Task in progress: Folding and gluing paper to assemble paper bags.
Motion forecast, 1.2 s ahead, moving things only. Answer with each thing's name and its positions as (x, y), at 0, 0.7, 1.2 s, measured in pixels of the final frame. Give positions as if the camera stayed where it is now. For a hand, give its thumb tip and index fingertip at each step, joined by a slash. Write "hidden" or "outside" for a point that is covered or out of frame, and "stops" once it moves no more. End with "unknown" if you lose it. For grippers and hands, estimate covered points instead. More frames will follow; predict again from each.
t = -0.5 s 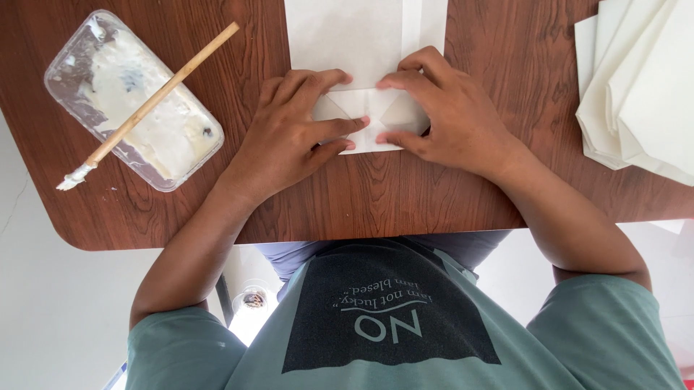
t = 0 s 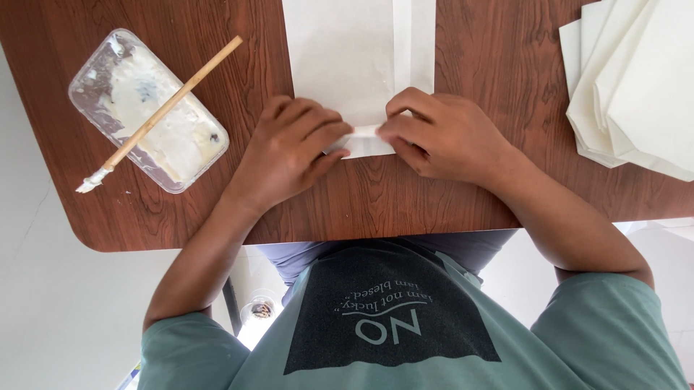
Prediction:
white and yellow paper bag: (360, 60) (364, 59) (392, 89)
left hand: (349, 149)/(349, 130) (349, 153)/(350, 147) (365, 191)/(374, 184)
right hand: (386, 134)/(392, 133) (414, 176)/(434, 175) (410, 217)/(365, 172)

